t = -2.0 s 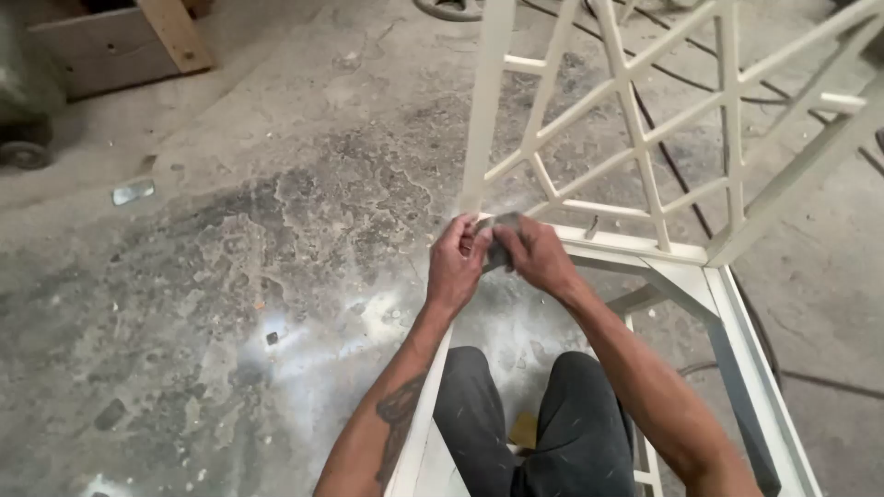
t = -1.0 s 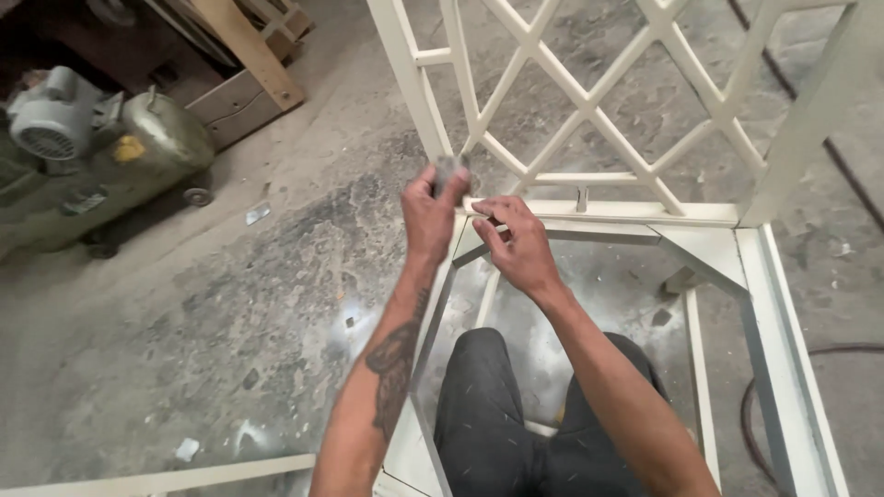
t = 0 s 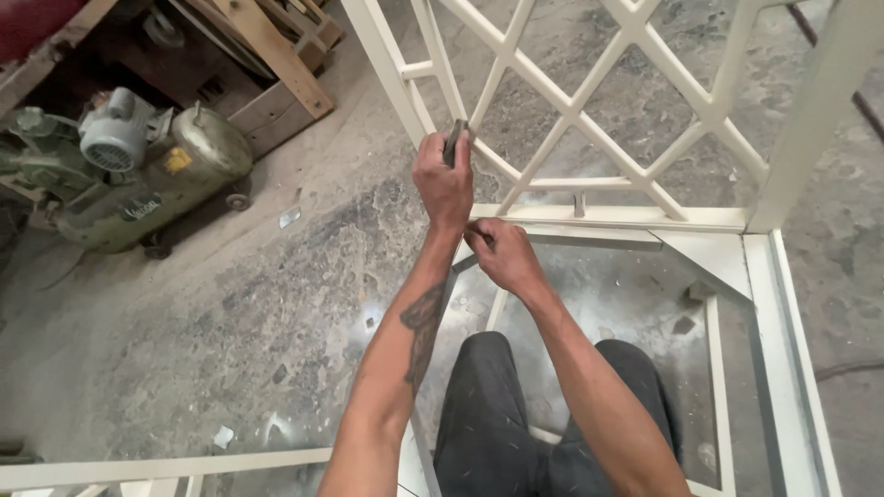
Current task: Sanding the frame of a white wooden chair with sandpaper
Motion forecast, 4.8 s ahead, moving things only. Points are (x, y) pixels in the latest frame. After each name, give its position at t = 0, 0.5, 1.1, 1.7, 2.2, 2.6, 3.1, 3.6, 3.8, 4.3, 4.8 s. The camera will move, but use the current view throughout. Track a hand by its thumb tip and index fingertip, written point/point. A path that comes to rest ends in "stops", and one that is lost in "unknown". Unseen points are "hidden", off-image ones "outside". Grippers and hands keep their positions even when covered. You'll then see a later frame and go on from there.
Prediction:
gray folded sandpaper: (453, 144) (450, 148) (443, 169) (443, 151) (449, 174) (419, 190) (438, 149) (450, 125) (439, 123) (418, 124) (427, 200)
left hand: (466, 132)/(459, 144) (469, 136)/(457, 148) (453, 168)/(441, 174) (459, 143)/(449, 128) (455, 170)/(452, 163) (406, 178)/(415, 185) (469, 216)/(479, 222) (490, 228)/(500, 235) (492, 230)/(504, 234) (483, 230)/(494, 235) (402, 190)/(420, 187)
right hand: (468, 234)/(469, 242) (464, 239)/(464, 248) (465, 243)/(462, 250) (480, 235)/(477, 244) (471, 172)/(473, 171) (422, 181)/(434, 168) (429, 138)/(441, 140) (441, 108)/(456, 118) (427, 101)/(446, 116) (406, 102)/(419, 117) (421, 185)/(430, 185)

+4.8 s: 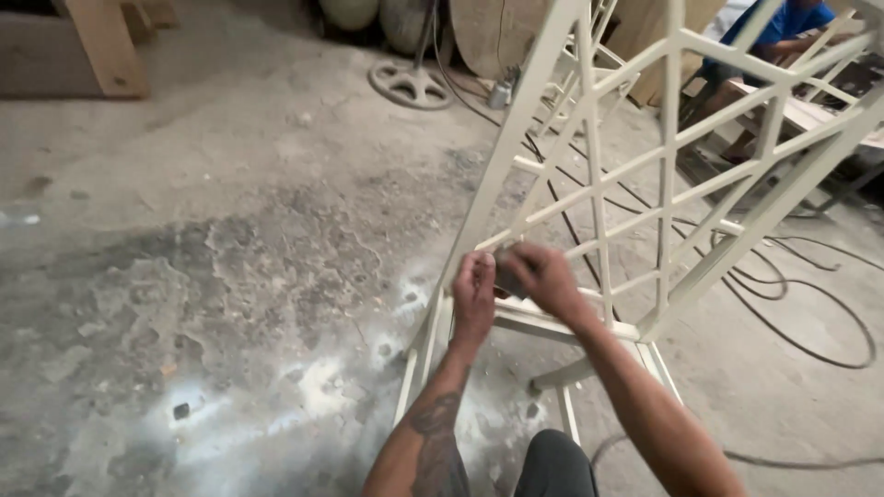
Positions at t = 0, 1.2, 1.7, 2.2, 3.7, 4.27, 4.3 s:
gray folded sandpaper: (507, 273) (555, 69) (553, 89) (556, 63) outside (528, 193) (534, 182)
left hand: (490, 257)/(495, 259) (456, 288)/(445, 274) (456, 287)/(446, 273) (465, 290)/(447, 268) (467, 290)/(447, 264) (551, 191)/(550, 198) (558, 183)/(560, 195)
right hand: (505, 258)/(507, 261) (563, 111)/(548, 57) (552, 136)/(541, 84) (553, 107)/(541, 63) (605, 4)/outside (530, 209)/(522, 208) (532, 209)/(528, 204)

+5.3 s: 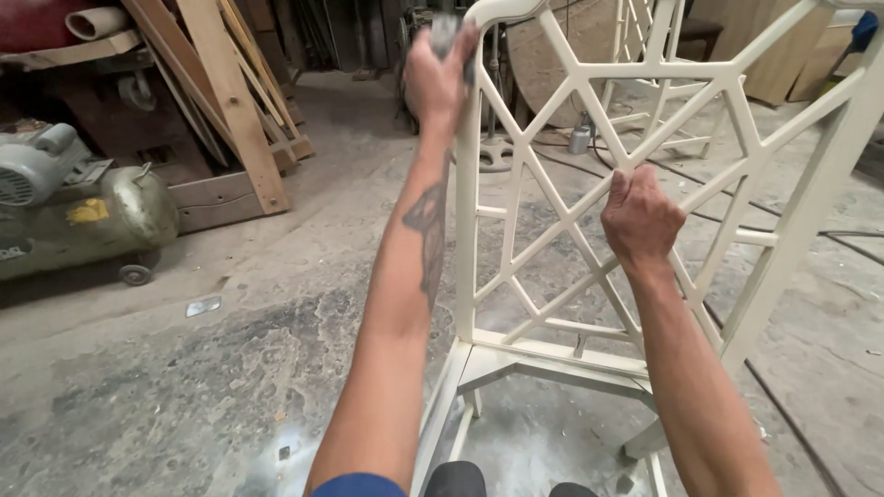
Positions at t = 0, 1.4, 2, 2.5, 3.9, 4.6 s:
gray folded sandpaper: (450, 39) (435, 175) (438, 85) (442, 41) (441, 87) (439, 86)
left hand: (474, 25)/(456, 51) (442, 160)/(443, 181) (463, 237)/(443, 233) (474, 260)/(461, 263) stops
right hand: (620, 171)/(631, 190) (610, 179)/(633, 166) (448, 109)/(441, 76) (467, 79)/(442, 30) (458, 114)/(435, 85) (466, 109)/(436, 72)

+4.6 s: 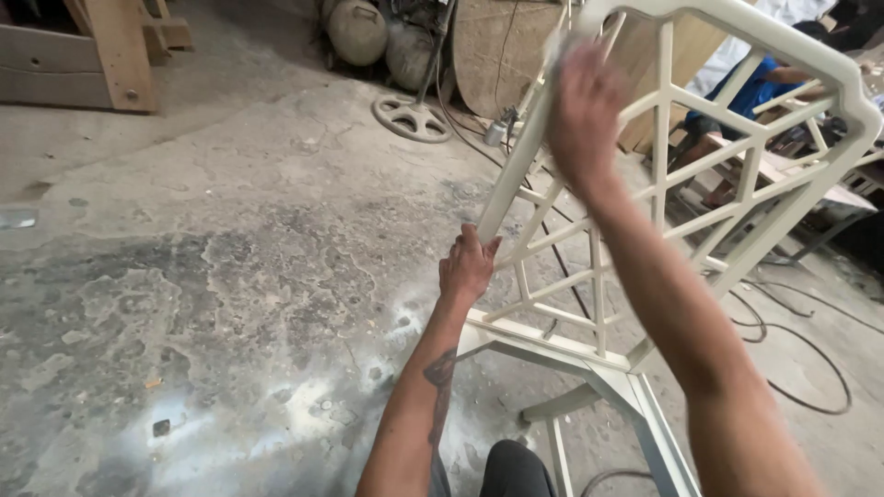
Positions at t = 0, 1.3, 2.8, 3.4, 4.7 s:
gray folded sandpaper: (564, 50) (605, 20) (601, 9) (585, 54) (510, 166)
left hand: (498, 238)/(474, 235) (642, 22)/(588, 31) (632, 22)/outside (615, 55)/(595, 50) (526, 158)/(507, 159)
right hand: (576, 85)/(575, 35) (604, 210)/(598, 226) (602, 212)/(591, 239) (603, 212)/(592, 237) (609, 220)/(636, 215)

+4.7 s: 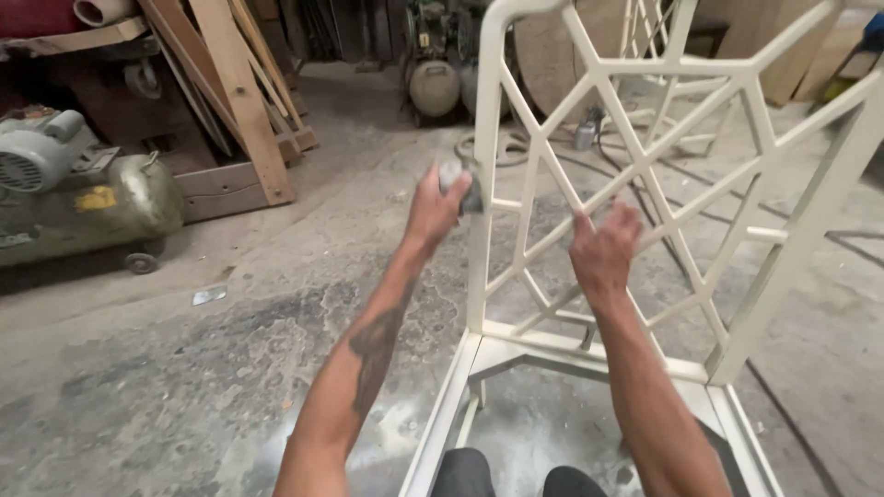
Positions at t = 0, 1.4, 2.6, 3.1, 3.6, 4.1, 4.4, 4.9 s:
gray folded sandpaper: (460, 185) (487, 36) (473, 55) (490, 44) (479, 230) (466, 366) (471, 379) (465, 390)
left hand: (468, 175)/(460, 179) (482, 397)/(480, 371) (479, 395)/(478, 372) (480, 394)/(480, 373) (472, 383)/(470, 360) (467, 355)/(469, 368) (470, 374)/(483, 398) (456, 372)/(461, 372)
right hand: (578, 212)/(614, 200) (474, 58)/(487, 18) (463, 90)/(475, 52) (478, 70)/(487, 28) (472, 246)/(478, 234) (485, 379)/(480, 342) (460, 392)/(470, 384) (446, 386)/(451, 383)

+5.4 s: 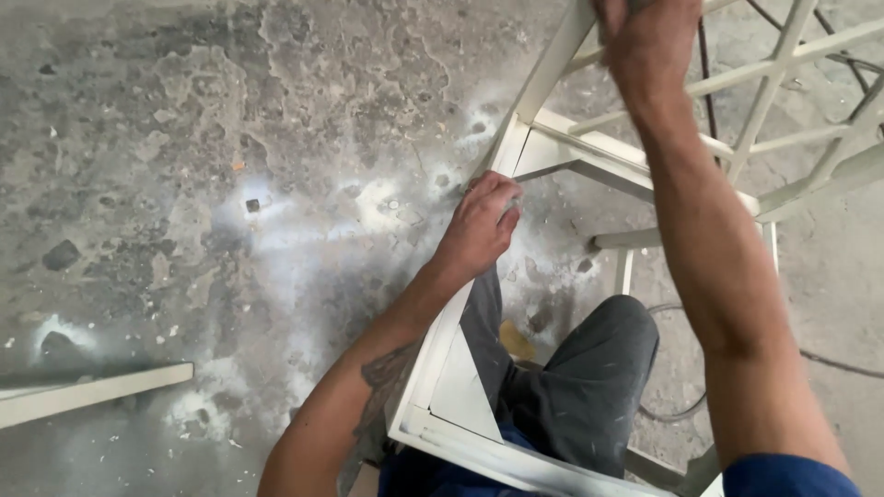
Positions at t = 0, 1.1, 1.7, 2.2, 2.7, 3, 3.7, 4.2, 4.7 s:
gray folded sandpaper: (628, 7) (536, 115) (548, 154) (567, 108) (569, 101) (574, 96) (579, 82) (570, 79) (578, 77)
left hand: (517, 211)/(522, 201) (515, 202)/(525, 193) (546, 136)/(539, 138) (524, 182)/(523, 152) (522, 182)/(520, 151) stops
right hand: (593, 5)/outside (535, 116)/(553, 127) (528, 176)/(557, 147) (555, 110)/(572, 98) (567, 93)/(564, 99) (574, 86)/(569, 89) (579, 77)/(575, 84) (568, 74)/(564, 83) (575, 71)/(573, 77)

